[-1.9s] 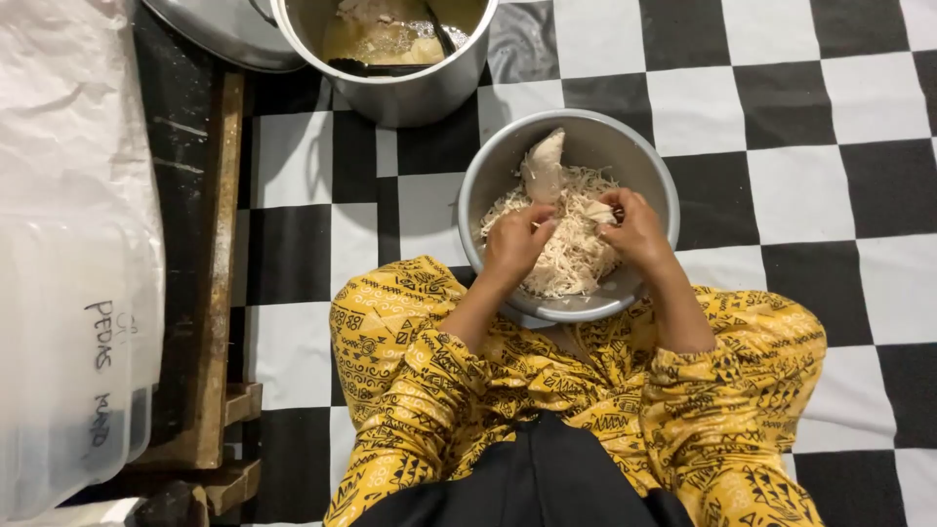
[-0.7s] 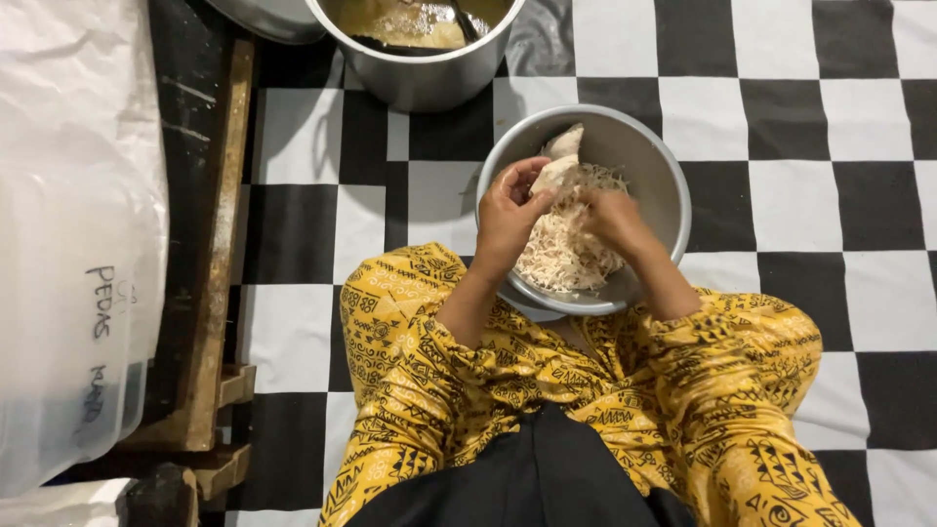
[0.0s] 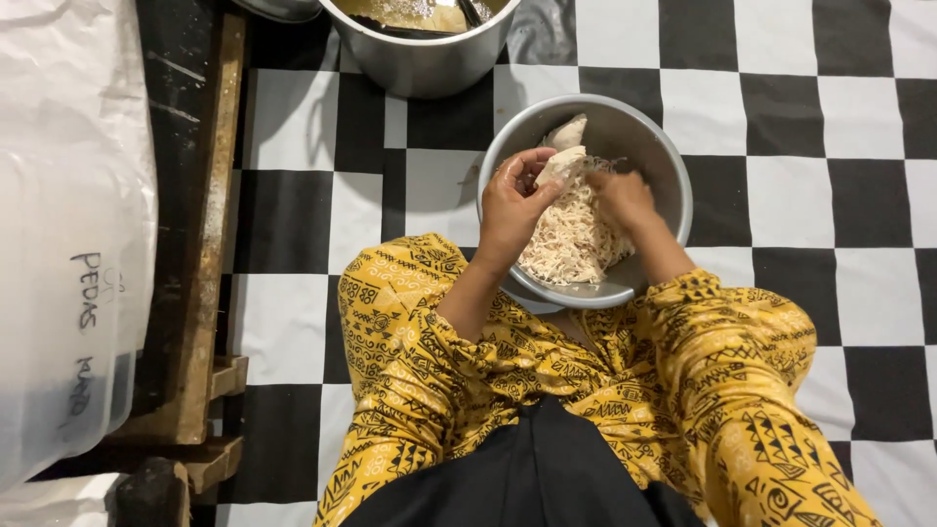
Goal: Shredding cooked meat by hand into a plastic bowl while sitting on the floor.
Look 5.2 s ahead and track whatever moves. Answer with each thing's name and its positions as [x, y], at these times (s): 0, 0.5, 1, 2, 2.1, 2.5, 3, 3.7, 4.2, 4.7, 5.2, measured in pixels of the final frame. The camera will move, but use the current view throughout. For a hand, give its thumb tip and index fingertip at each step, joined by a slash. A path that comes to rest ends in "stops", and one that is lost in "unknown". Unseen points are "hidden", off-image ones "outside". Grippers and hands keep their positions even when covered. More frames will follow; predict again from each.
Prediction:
small piece of cooked chicken: [559, 167] [560, 167] [559, 168] [561, 169] [563, 169] [562, 169] [563, 175] [572, 207] [569, 193] [561, 195] [568, 202]
left hand: [564, 187]/[552, 154] [565, 189]/[554, 155] [565, 189]/[553, 154] [566, 189]/[554, 156] [565, 190]/[555, 156] [566, 189]/[554, 155] [569, 193]/[559, 154] [589, 221]/[585, 205] [573, 215]/[578, 177] [575, 218]/[573, 173] [583, 216]/[582, 178]
right hand: [598, 199]/[580, 184] [642, 198]/[646, 192] [604, 178]/[595, 170] [584, 254]/[576, 222] [574, 264]/[569, 237] [601, 258]/[600, 242] [575, 252]/[577, 252] [589, 229]/[603, 200] [564, 274]/[562, 271] [591, 228]/[599, 205] [583, 227]/[590, 196]

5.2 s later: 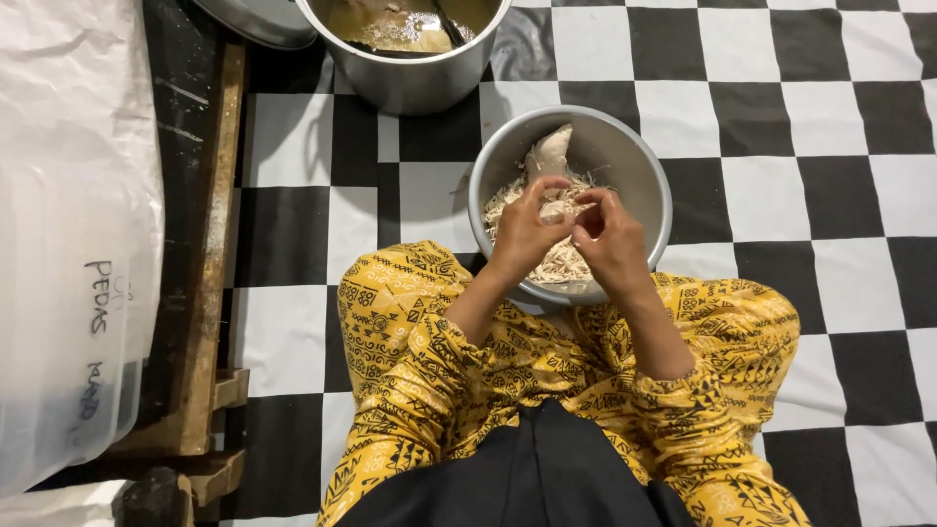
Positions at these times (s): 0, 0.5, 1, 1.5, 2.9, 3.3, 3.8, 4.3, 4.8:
small piece of cooked chicken: [558, 208] [545, 201] [564, 222] [595, 239] [554, 191] [547, 187] [553, 191] [554, 192] [547, 180]
left hand: [573, 220]/[569, 184] [558, 219]/[555, 196] [562, 240]/[559, 212] [584, 240]/[584, 207] [558, 199]/[556, 183] [560, 195]/[551, 167] [558, 201]/[550, 190] [557, 194]/[550, 188] [566, 190]/[556, 164]
right hand: [574, 232]/[578, 201] [563, 235]/[563, 228] [589, 228]/[583, 221] [610, 222]/[612, 194] [560, 205]/[561, 184] [557, 206]/[562, 188] [568, 195]/[568, 174] [563, 201]/[567, 182] [571, 200]/[572, 189]

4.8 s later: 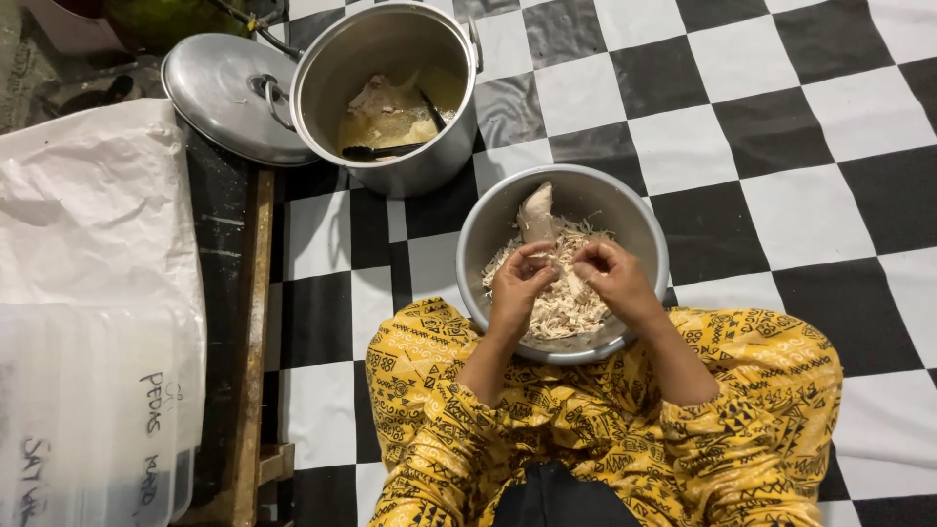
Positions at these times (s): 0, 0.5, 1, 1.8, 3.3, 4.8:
left hand: [561, 270]/[550, 245] [559, 273]/[535, 234] [561, 275]/[553, 257] [561, 276]/[549, 252] [550, 284]/[555, 285] [563, 280]/[543, 241]
right hand: [576, 274]/[575, 264] [581, 266]/[578, 262] [575, 277]/[576, 266] [594, 265]/[583, 254] [605, 270]/[589, 266] [567, 284]/[568, 271]

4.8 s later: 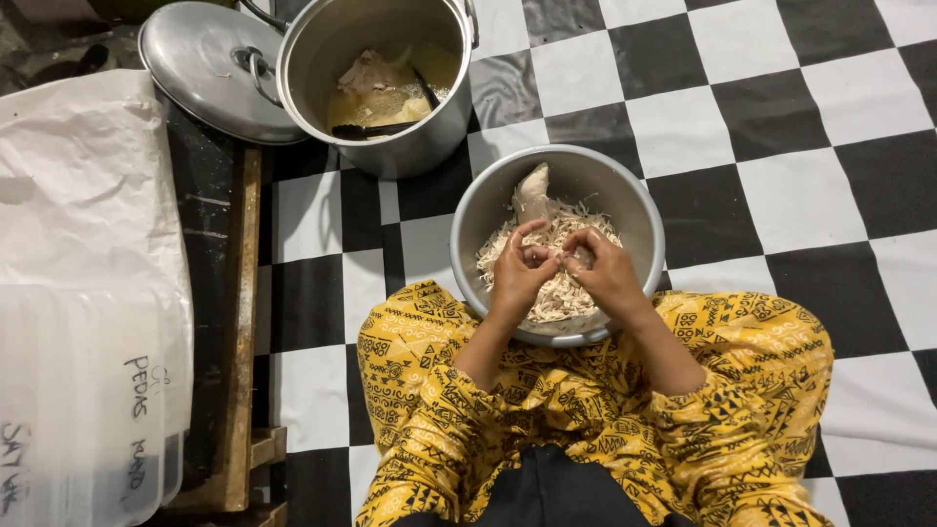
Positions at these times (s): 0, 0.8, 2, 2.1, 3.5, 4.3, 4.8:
left hand: [561, 261]/[541, 220] [552, 256]/[536, 220] [562, 255]/[548, 244] [566, 260]/[549, 244] [564, 258]/[546, 224] [560, 260]/[542, 221] [551, 260]/[539, 218]
right hand: [565, 264]/[565, 251] [586, 253]/[581, 231] [570, 257]/[577, 234] [570, 261]/[573, 236] [598, 245]/[585, 239] [567, 268]/[567, 254] [564, 271]/[570, 244]

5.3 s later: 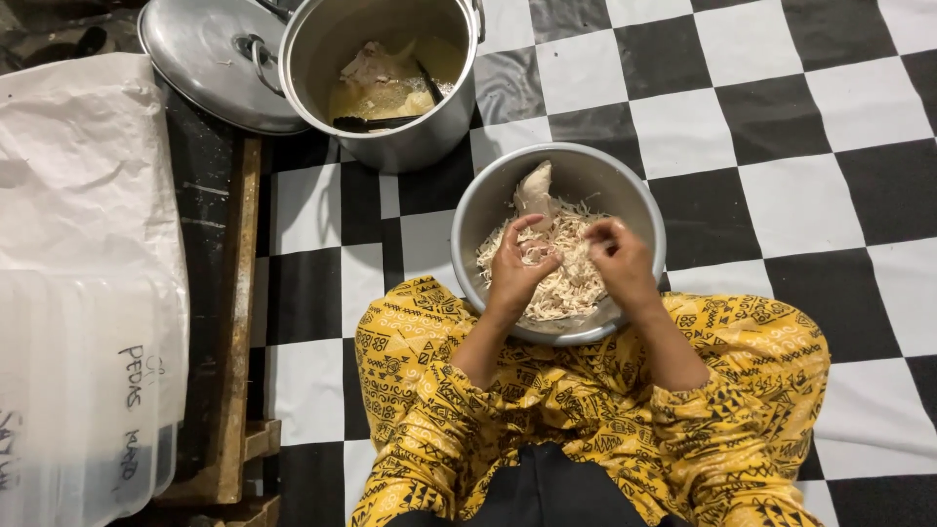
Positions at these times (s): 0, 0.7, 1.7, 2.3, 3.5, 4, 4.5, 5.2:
right hand: [593, 250]/[586, 237] [571, 271]/[568, 254] [584, 256]/[576, 241] [579, 252]/[580, 246] [595, 244]/[586, 235] stops

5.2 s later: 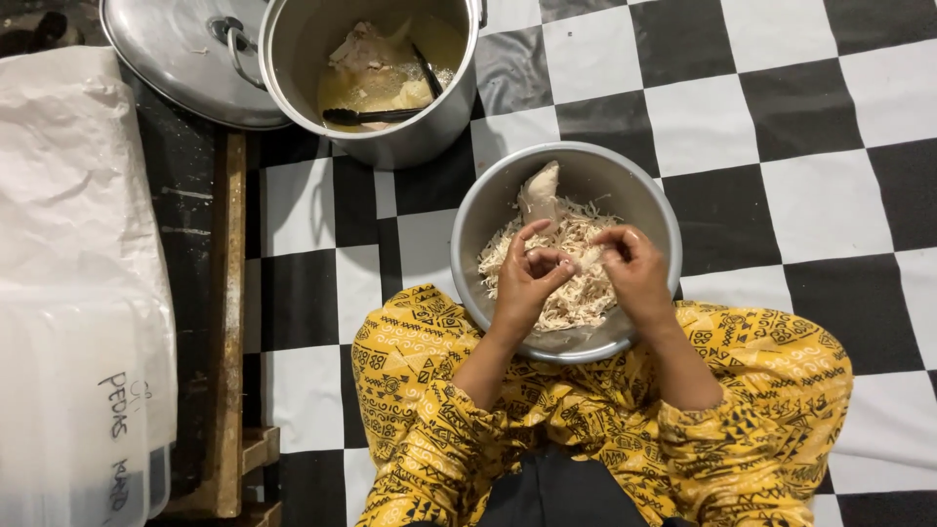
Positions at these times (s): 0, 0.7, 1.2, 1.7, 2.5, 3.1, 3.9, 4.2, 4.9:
left hand: [576, 271]/[546, 219] [568, 272]/[538, 212] [559, 267]/[538, 215] [538, 268]/[544, 244] [538, 263]/[528, 262] [562, 275]/[562, 269] [556, 260]/[546, 256] [543, 280]/[538, 281] [568, 277]/[563, 269]
right hand: [606, 258]/[594, 248] [574, 275]/[575, 261] [596, 254]/[592, 241] [566, 249]/[561, 261] [605, 246]/[604, 222] [572, 281]/[566, 264] [583, 272]/[580, 249] [602, 252]/[594, 242] [595, 258]/[585, 244]

